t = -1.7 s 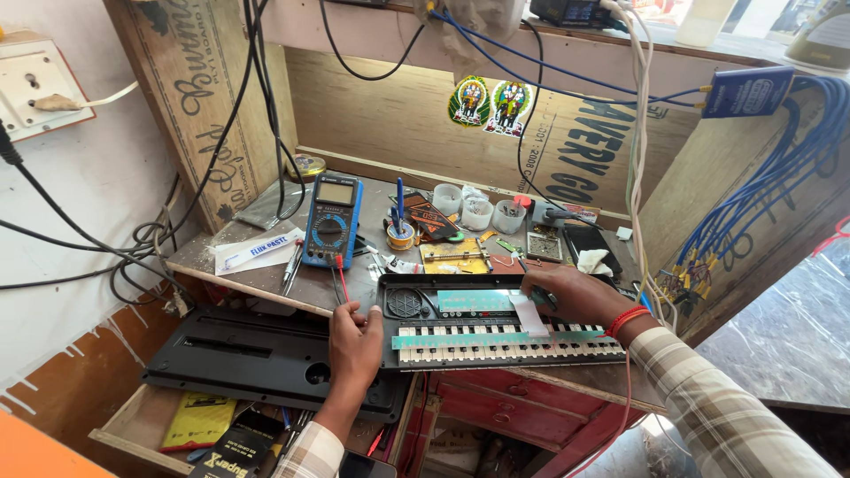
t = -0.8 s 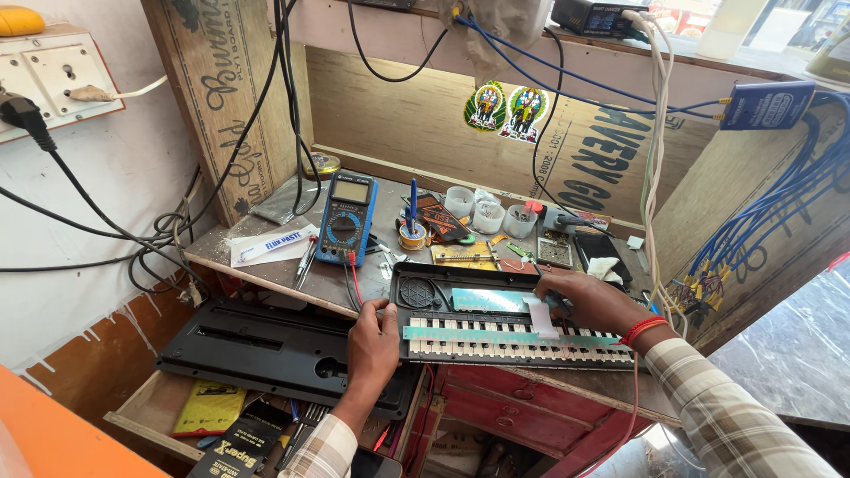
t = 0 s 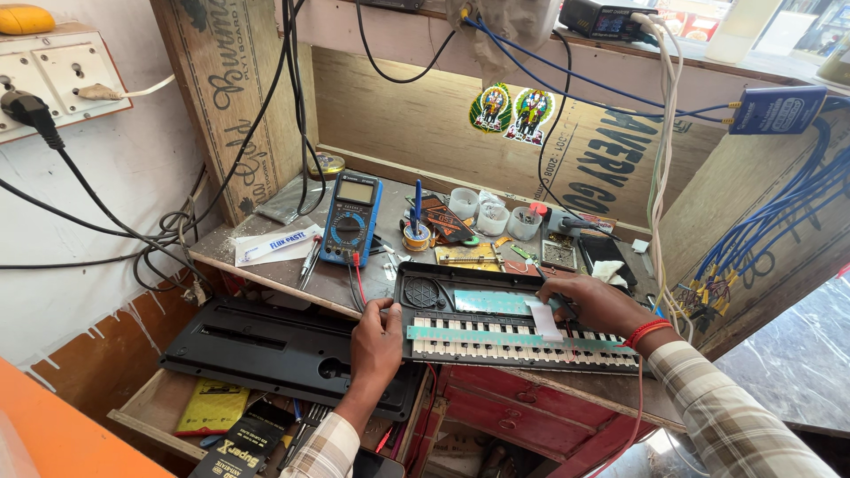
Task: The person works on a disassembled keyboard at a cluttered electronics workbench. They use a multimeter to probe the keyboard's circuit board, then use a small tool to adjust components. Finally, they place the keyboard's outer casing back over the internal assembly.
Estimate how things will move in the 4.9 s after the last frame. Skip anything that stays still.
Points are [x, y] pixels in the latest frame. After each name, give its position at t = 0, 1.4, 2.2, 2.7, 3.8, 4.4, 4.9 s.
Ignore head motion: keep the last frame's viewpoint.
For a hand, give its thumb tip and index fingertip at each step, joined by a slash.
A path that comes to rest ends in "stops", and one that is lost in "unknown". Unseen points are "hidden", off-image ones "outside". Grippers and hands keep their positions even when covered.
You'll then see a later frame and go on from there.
small black screwdriver: [563, 304] [528, 292] stops
left hand: [396, 305]/[391, 303] [400, 306]/[394, 305] [397, 301]/[387, 296] [386, 398]/[378, 405] [366, 417]/[369, 417] [371, 420]/[371, 419] [393, 440]/[375, 456]
right hand: [556, 315]/[544, 298] [517, 314]/[515, 290] [516, 309]/[513, 293] [519, 309]/[515, 291] [524, 311]/[520, 295] stops

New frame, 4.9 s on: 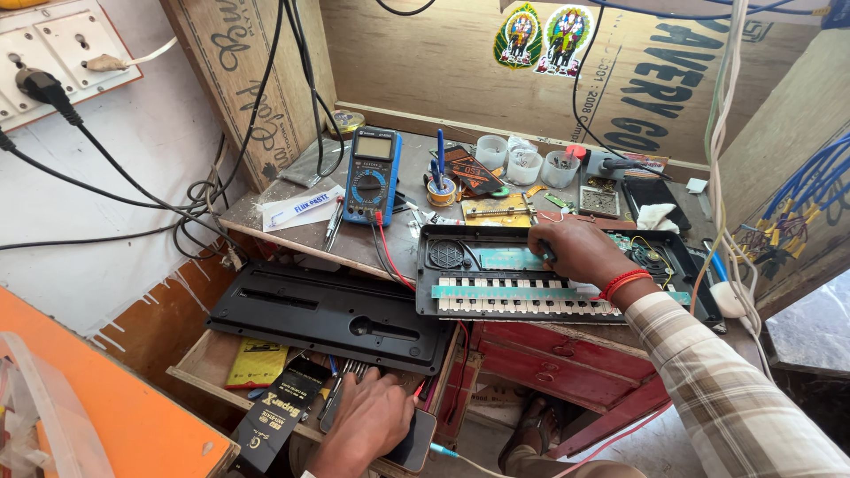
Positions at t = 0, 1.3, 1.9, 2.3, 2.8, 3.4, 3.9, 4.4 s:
left hand: [411, 400]/[395, 415] [403, 332]/[404, 325] [478, 230]/[477, 228] [486, 253]/[490, 239] [488, 257]/[490, 225] [488, 260]/[491, 229] [490, 262]/[487, 249] [482, 261]/[479, 259]

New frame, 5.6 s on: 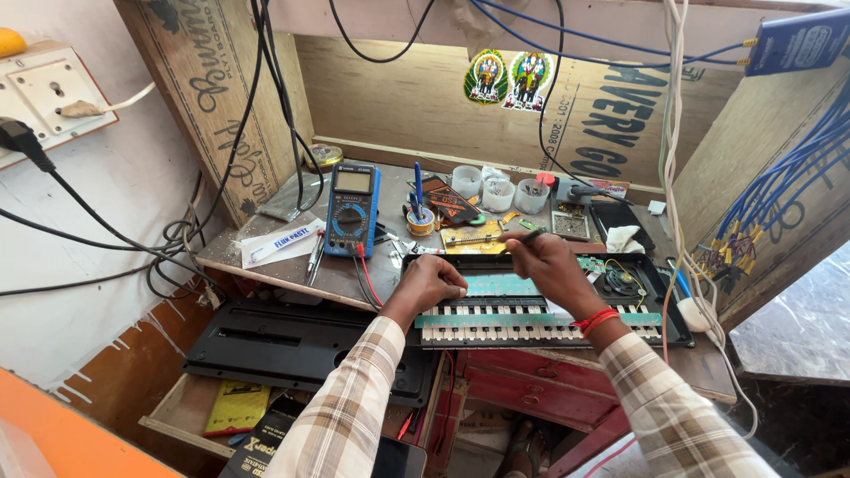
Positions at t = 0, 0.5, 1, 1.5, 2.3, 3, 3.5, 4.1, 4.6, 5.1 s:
small black screwdriver: [529, 238] [484, 263] [480, 266] [478, 265] [459, 269] [456, 271] [451, 270] [454, 275] stops
right hand: [511, 247]/[506, 250] [475, 264]/[483, 250] [466, 267]/[477, 252] [466, 267]/[475, 253] [460, 258]/[456, 235] [447, 264]/[456, 250] [447, 267]/[457, 259] [448, 268]/[457, 259] [451, 266]/[462, 262] [455, 265]/[471, 258]

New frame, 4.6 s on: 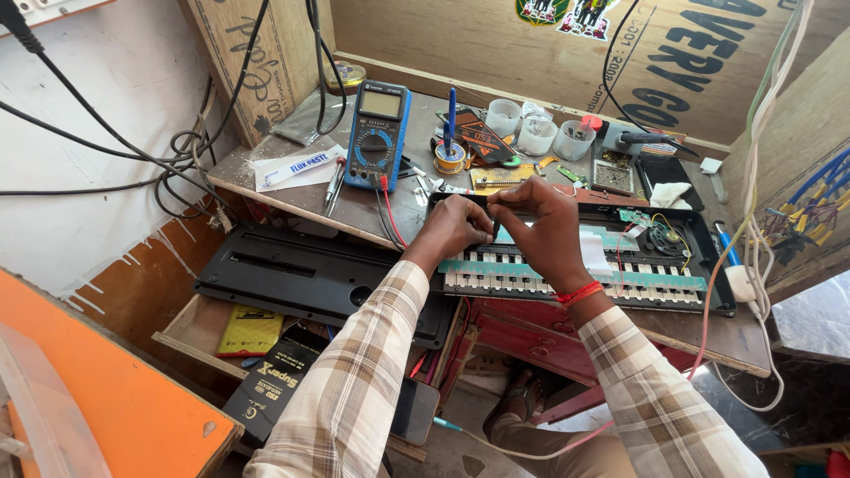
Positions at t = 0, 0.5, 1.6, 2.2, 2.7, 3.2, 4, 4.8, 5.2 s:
small black screwdriver: [498, 220] [503, 219] [506, 218] [493, 220] [550, 201] [649, 245] [443, 370] hidden hidden
left hand: [490, 241]/[488, 232] [490, 241]/[490, 232] [484, 236]/[497, 229] [488, 236]/[490, 229] [489, 237]/[502, 231] [507, 235]/[507, 227] [406, 359]/[393, 362] [396, 354]/[398, 348] [408, 364]/[407, 366]
right hand: [495, 208]/[509, 205] [498, 208]/[518, 201] [501, 206]/[522, 201] [499, 216]/[498, 207] [541, 199]/[555, 189] [646, 247]/[654, 233] [439, 381]/[433, 373] [451, 370]/[425, 341] [446, 375]/[427, 351]

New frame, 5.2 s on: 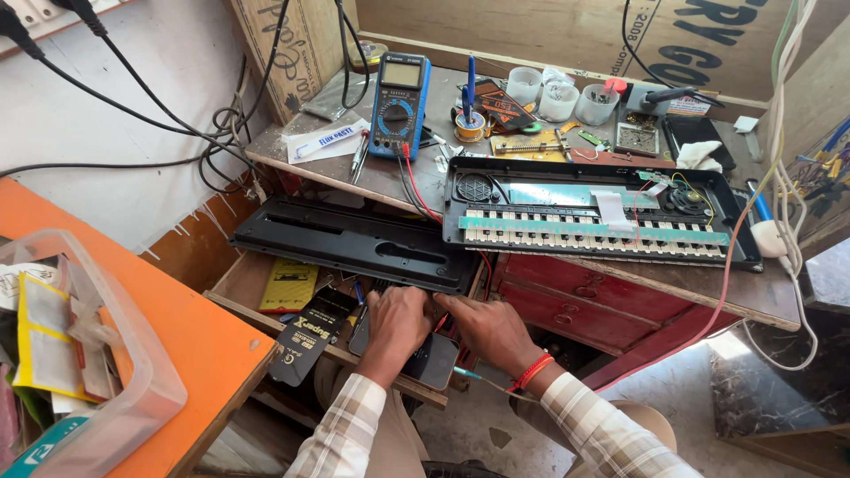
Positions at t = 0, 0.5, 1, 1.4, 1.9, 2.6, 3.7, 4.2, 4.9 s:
small black screwdriver: hidden [480, 287] [559, 235] [612, 179] [563, 183] [545, 188] [560, 162] [572, 150] [565, 162]
left hand: [425, 312]/[423, 313] [450, 268]/[453, 273] [522, 220]/[520, 230] [529, 191]/[535, 183] [523, 208]/[535, 199] [519, 208]/[534, 199] [501, 204]/[531, 195] [508, 211]/[530, 206] [511, 214]/[532, 210]
right hand: [459, 319]/[441, 296] [461, 285]/[463, 272] [534, 231]/[539, 221] [586, 184]/[587, 178] [556, 190]/[554, 189] [547, 193]/[550, 193] [556, 173]/[555, 168] [575, 142]/[588, 116] [567, 155]/[584, 131]

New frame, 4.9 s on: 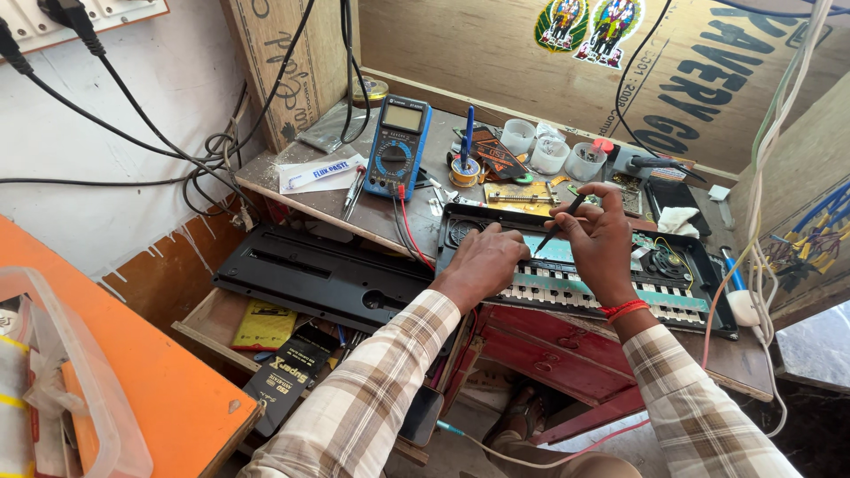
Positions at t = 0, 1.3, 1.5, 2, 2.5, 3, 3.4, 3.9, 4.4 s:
small black screwdriver: [559, 222] [545, 228] [550, 229] [552, 228] [551, 227] [547, 228] [542, 227] [546, 225] [551, 227]
right hand: [561, 215]/[579, 195] [537, 224]/[555, 201] [543, 220]/[556, 202] [547, 218]/[563, 202] [548, 214]/[565, 198] [547, 222]/[555, 198] [541, 222]/[542, 191] [541, 219]/[548, 195] [548, 214]/[562, 200]

